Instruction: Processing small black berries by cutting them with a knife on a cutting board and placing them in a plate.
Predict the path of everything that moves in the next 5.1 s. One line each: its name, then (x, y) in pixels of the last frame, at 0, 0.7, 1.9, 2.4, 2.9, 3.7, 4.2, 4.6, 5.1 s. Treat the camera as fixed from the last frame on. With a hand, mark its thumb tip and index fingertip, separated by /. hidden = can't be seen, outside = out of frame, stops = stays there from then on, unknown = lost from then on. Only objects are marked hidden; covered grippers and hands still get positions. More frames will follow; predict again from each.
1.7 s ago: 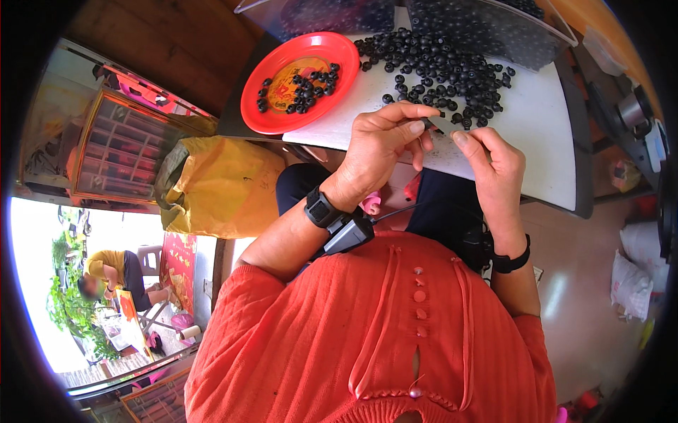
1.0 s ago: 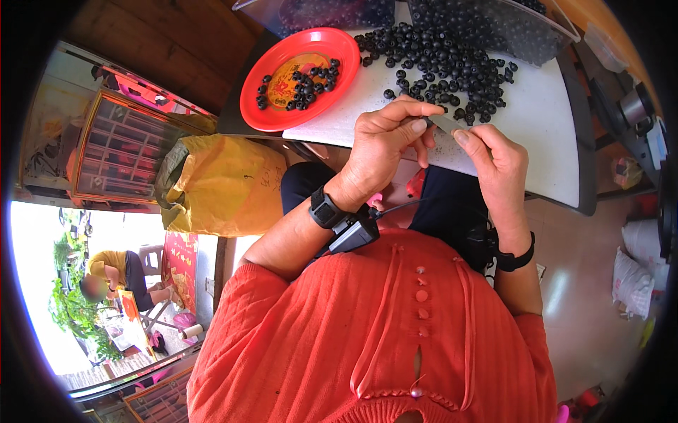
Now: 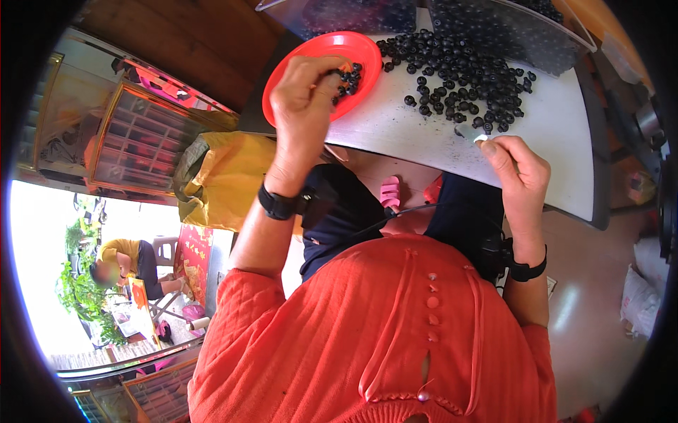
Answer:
small black berry: (410, 100) (408, 102) hidden hidden (445, 127) (445, 129) (441, 127) (344, 77) hidden
left hand: (341, 82)/(349, 66) (406, 104)/(408, 94) (405, 134)/(407, 126) (407, 126)/(408, 119) (440, 128)/(451, 119) (441, 131)/(457, 118) (434, 128)/(448, 117) (346, 82)/(350, 71) (421, 111)/(411, 102)

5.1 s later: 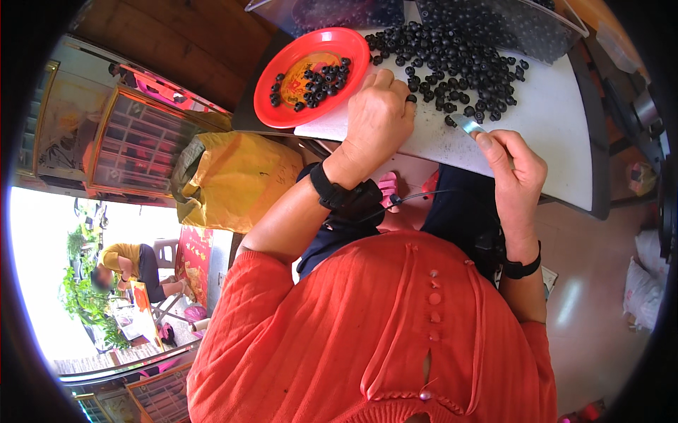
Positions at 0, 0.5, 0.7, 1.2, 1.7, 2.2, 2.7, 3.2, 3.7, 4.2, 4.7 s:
small black berry: (411, 99) (418, 105) (418, 102) (427, 106) (437, 111) (442, 117) (442, 116) (443, 115) (443, 117) (445, 116) (449, 119)
left hand: (413, 103)/(403, 95) (425, 110)/(421, 97) (424, 109)/(416, 95) (415, 108)/(412, 100) (429, 114)/(436, 107) (438, 117)/(452, 108) (437, 117)/(453, 105) (438, 119)/(456, 105) (438, 121)/(458, 109) (441, 118)/(459, 106) (447, 121)/(465, 112)

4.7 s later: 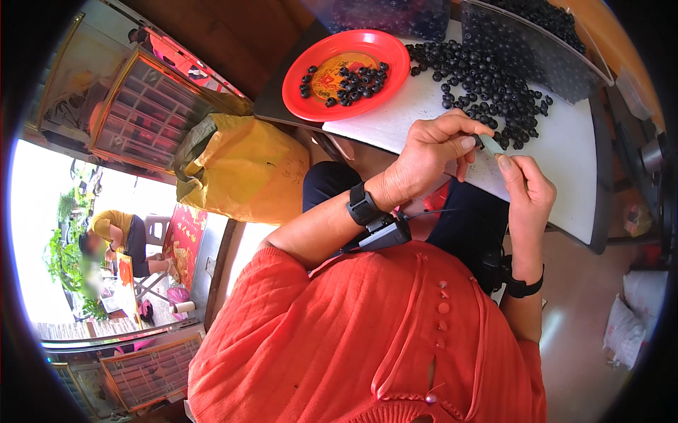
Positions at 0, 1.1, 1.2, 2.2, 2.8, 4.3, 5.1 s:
small knife: (493, 147) (501, 143) (505, 142) (509, 149) (500, 134) (484, 135) (481, 138)
small black berry: (477, 140) (368, 52) hidden hidden hidden hidden hidden
left hand: (472, 140)/(490, 135) (381, 66)/(388, 52) (375, 64)/(377, 52) (468, 142)/(467, 133) (445, 134)/(449, 125) (460, 128)/(479, 119) (457, 127)/(474, 122)
right hand: (502, 157)/(505, 168) (510, 157)/(509, 164) (512, 155)/(510, 161) (518, 164)/(512, 169) (511, 145)/(515, 157) (497, 143)/(501, 154) (493, 147)/(498, 156)

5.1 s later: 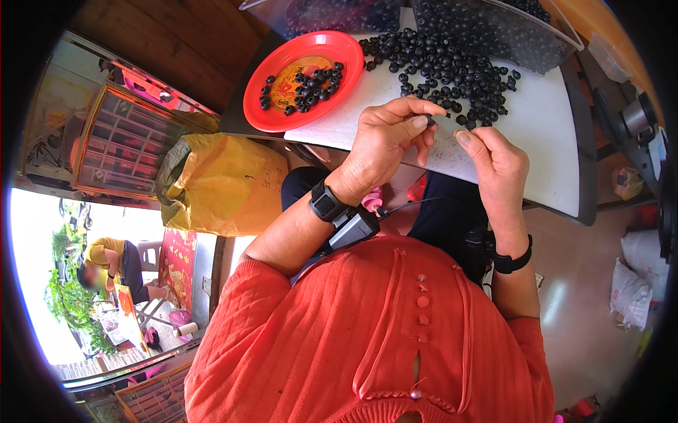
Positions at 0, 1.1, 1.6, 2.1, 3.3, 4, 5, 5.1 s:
small knife: (448, 126) (487, 111) (473, 115) (455, 123) (450, 133) (432, 118) (453, 132) (454, 131)
small black berry: hidden hidden hidden hidden hidden (395, 105) (396, 124) (399, 123)
left hand: (421, 119)/(439, 111) (445, 112)/(448, 98) (391, 128)/(396, 108) (412, 121)/(400, 91) (386, 132)/(384, 116) (387, 120)/(386, 110) (398, 132)/(401, 114) (398, 132)/(402, 115)
right hand: (462, 134)/(469, 142) (494, 124)/(489, 129) (485, 129)/(484, 132) (468, 131)/(474, 136) (465, 140)/(471, 140) (449, 122)/(463, 131) (469, 139)/(477, 141) (470, 138)/(479, 142)

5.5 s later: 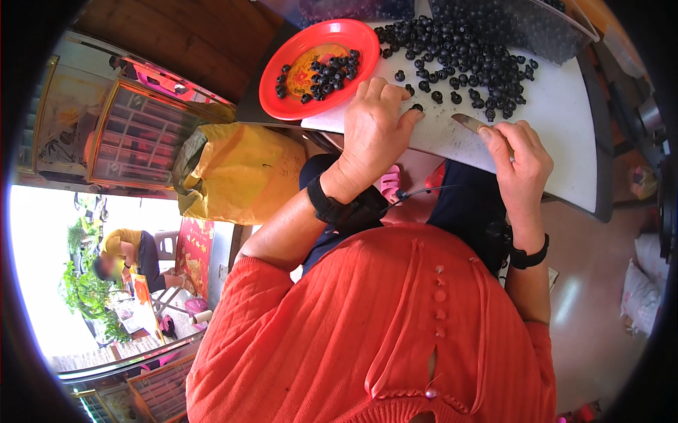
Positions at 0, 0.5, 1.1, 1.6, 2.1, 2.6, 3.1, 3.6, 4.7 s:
small knife: (469, 123) (468, 120) (465, 114) (469, 111) (466, 112) (464, 113) (463, 116) (487, 112) (482, 109)
small black berry: (416, 109) (432, 112) (452, 117) (449, 108) (445, 109) (445, 109) (444, 111) hidden hidden
left hand: (414, 113)/(406, 97) (421, 109)/(422, 100) (443, 114)/(452, 113) (441, 107)/(454, 102) (438, 110)/(453, 99) (438, 111)/(456, 98) (436, 111)/(456, 102) (358, 70)/(367, 53) (427, 97)/(430, 91)
right hand: (486, 129)/(497, 132) (484, 125)/(495, 128) (481, 121)/(489, 126) (485, 119)/(492, 123) (482, 120)/(490, 124) (480, 120)/(489, 125) (479, 121)/(488, 127) (498, 122)/(500, 126) (494, 119)/(495, 122)

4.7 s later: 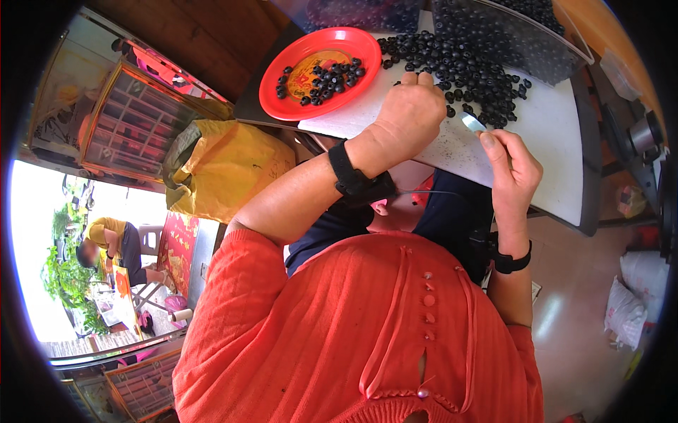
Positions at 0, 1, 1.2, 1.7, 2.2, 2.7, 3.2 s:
small knife: (475, 125) (464, 125) (464, 123) (461, 125) (461, 128) (455, 131) (467, 127)
small black berry: hidden (442, 120) (442, 120) (444, 123) (441, 124) (438, 124) (330, 69)
left hand: (422, 110)/(425, 105) (438, 119)/(448, 115) (439, 120)/(448, 113) (439, 124)/(453, 114) (437, 123)/(451, 117) (434, 121)/(449, 119) (342, 66)/(344, 50)
right hand: (485, 135)/(486, 138) (477, 134)/(483, 137) (478, 132)/(483, 137) (477, 135)/(483, 138) (473, 137)/(479, 140) (470, 138)/(478, 141) (480, 136)/(482, 138)

